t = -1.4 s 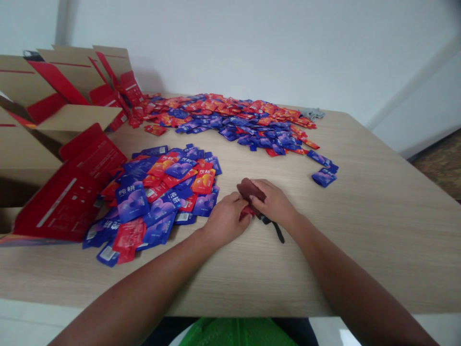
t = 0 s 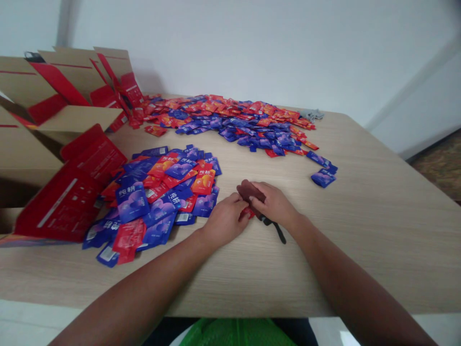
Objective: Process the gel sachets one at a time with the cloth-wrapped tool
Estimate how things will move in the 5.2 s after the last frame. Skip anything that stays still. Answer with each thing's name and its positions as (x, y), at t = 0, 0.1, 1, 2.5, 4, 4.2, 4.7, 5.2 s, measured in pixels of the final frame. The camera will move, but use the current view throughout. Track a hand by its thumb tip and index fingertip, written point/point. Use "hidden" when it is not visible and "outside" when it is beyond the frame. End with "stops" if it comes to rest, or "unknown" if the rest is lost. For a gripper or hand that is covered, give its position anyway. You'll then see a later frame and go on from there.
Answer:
brown cloth-wrapped tool with black strap: (256, 198) (257, 198) (258, 195) (254, 198) (254, 198) (256, 197) (260, 193) (265, 188)
left hand: (248, 214)/(251, 213) (248, 214)/(251, 212) (246, 214)/(248, 213) (246, 214)/(247, 213) (246, 214)/(248, 212) (247, 214)/(247, 213) (247, 214)/(245, 214) (256, 227)/(251, 210)
right hand: (253, 199)/(246, 184) (253, 198)/(246, 184) (257, 195)/(252, 181) (254, 198)/(246, 185) (251, 199)/(243, 188) (253, 197)/(246, 184) (257, 192)/(252, 182) (263, 188)/(261, 178)

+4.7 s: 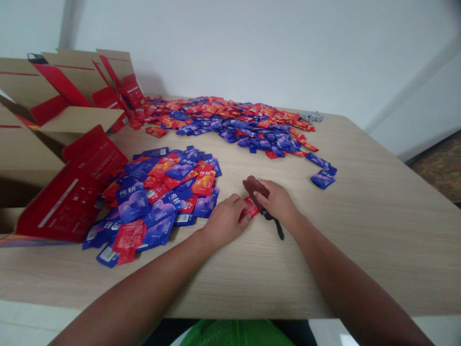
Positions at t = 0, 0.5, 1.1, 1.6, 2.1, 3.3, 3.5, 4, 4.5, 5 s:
brown cloth-wrapped tool with black strap: (259, 194) (264, 190) (271, 186) (271, 187) (257, 196) (262, 190) (263, 187) (253, 197) (257, 191) (261, 189)
left hand: (247, 215)/(245, 215) (256, 228)/(251, 211) (243, 212)/(249, 201) (242, 206)/(245, 203) (249, 219)/(252, 220) (248, 218)/(250, 221) stops
right hand: (257, 193)/(252, 183) (263, 189)/(260, 179) (270, 185)/(269, 176) (269, 185)/(269, 176) (256, 197)/(250, 185) (261, 190)/(260, 180) (262, 186)/(265, 171) (250, 201)/(243, 187) (256, 194)/(252, 181) (261, 191)/(258, 179)

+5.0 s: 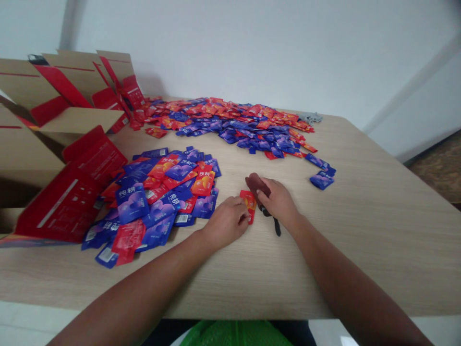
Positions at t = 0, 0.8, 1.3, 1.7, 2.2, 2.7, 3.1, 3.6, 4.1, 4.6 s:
brown cloth-wrapped tool with black strap: (260, 189) (253, 196) (260, 190) (253, 198) (259, 191) (261, 189) (255, 196) (260, 191) (266, 185) (252, 199)
red-orange gel sachet: (248, 206) (250, 213) (248, 206) (249, 217) (248, 205) (248, 206) (250, 212) (247, 210) (250, 208) (241, 209)
left hand: (246, 218)/(247, 223) (245, 219)/(248, 222) (246, 218)/(247, 222) (245, 219)/(248, 222) (246, 219)/(246, 223) (246, 219)/(246, 223) (245, 219)/(248, 222) (241, 218)/(256, 217) (240, 213)/(254, 209) (248, 214)/(242, 203)
right hand: (260, 192)/(257, 180) (251, 199)/(245, 184) (258, 192)/(255, 181) (254, 200)/(246, 186) (257, 193)/(253, 183) (261, 191)/(258, 180) (253, 199)/(246, 186) (259, 193)/(256, 182) (265, 185)/(265, 174) (251, 203)/(243, 189)

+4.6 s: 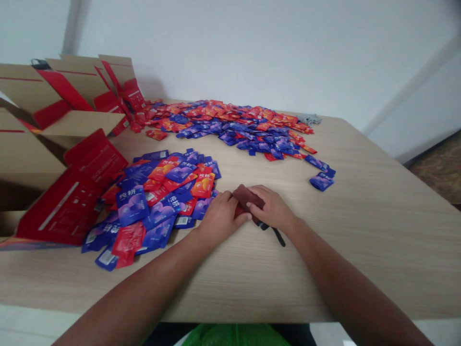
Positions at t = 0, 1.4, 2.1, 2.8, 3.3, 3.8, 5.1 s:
brown cloth-wrapped tool with black strap: (252, 201) (260, 192) (250, 198) (259, 188) (261, 186) (260, 188) (266, 194)
red-orange gel sachet: (241, 210) (243, 206) (241, 211) (243, 203) (219, 178) hidden (157, 173)
left hand: (248, 215)/(242, 205) (242, 214)/(237, 205) (242, 213)/(236, 204) (236, 210)/(236, 205) (214, 186)/(216, 182) unknown
right hand: (251, 204)/(243, 191) (257, 193)/(255, 183) (246, 200)/(242, 188) (256, 189)/(253, 179) (258, 186)/(257, 177) (258, 187)/(258, 176) (309, 180)/(319, 182)

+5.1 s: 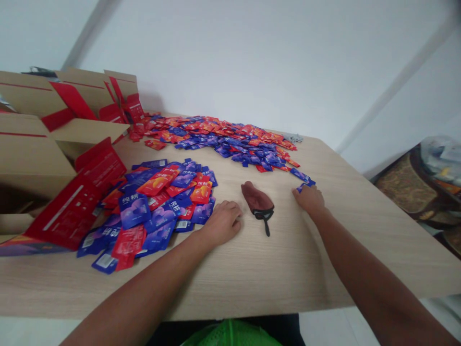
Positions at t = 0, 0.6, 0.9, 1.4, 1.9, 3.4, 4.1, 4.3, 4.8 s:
blue-purple gel sachet: (303, 188) (302, 186) (293, 188) (266, 184) (246, 191) (243, 194) (243, 195) (244, 197) (245, 201)
left hand: (238, 223)/(242, 220) (238, 223)/(242, 221) (238, 223)/(242, 220) (243, 213)/(240, 220) (248, 210)/(243, 210) (247, 211)/(243, 213) (244, 208)/(237, 215) (245, 208)/(237, 216) (244, 204)/(235, 216)
right hand: (295, 190)/(302, 191) (303, 195)/(301, 191) (296, 192)/(296, 185) (268, 189)/(267, 182) (248, 200)/(245, 197) (246, 206)/(247, 213) (245, 206)/(249, 215) (246, 205)/(249, 213) (249, 203)/(251, 214)

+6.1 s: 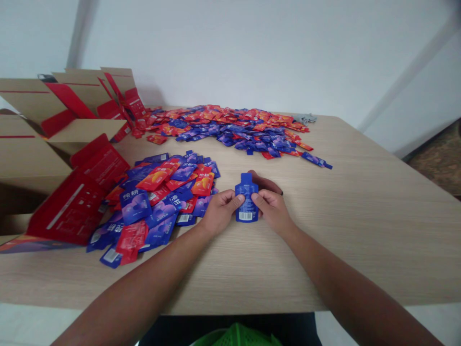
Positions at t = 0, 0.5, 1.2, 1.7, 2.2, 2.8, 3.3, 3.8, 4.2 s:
blue-purple gel sachet: (246, 199) (249, 208) (249, 217) (250, 218) (250, 217) (245, 209) (249, 206) (251, 205) (254, 204)
left hand: (247, 196)/(238, 208) (251, 199)/(242, 209) (253, 204)/(246, 214) (253, 205)/(246, 215) (254, 205)/(247, 215) (247, 198)/(258, 211) (252, 202)/(247, 203) (252, 202)/(244, 208) (257, 211)/(248, 217)
right hand: (252, 194)/(258, 207) (251, 194)/(255, 204) (253, 193)/(251, 198) (252, 194)/(251, 197) (253, 193)/(251, 196) (261, 190)/(257, 192) (261, 187)/(256, 194) (257, 187)/(258, 197) (261, 186)/(260, 191)

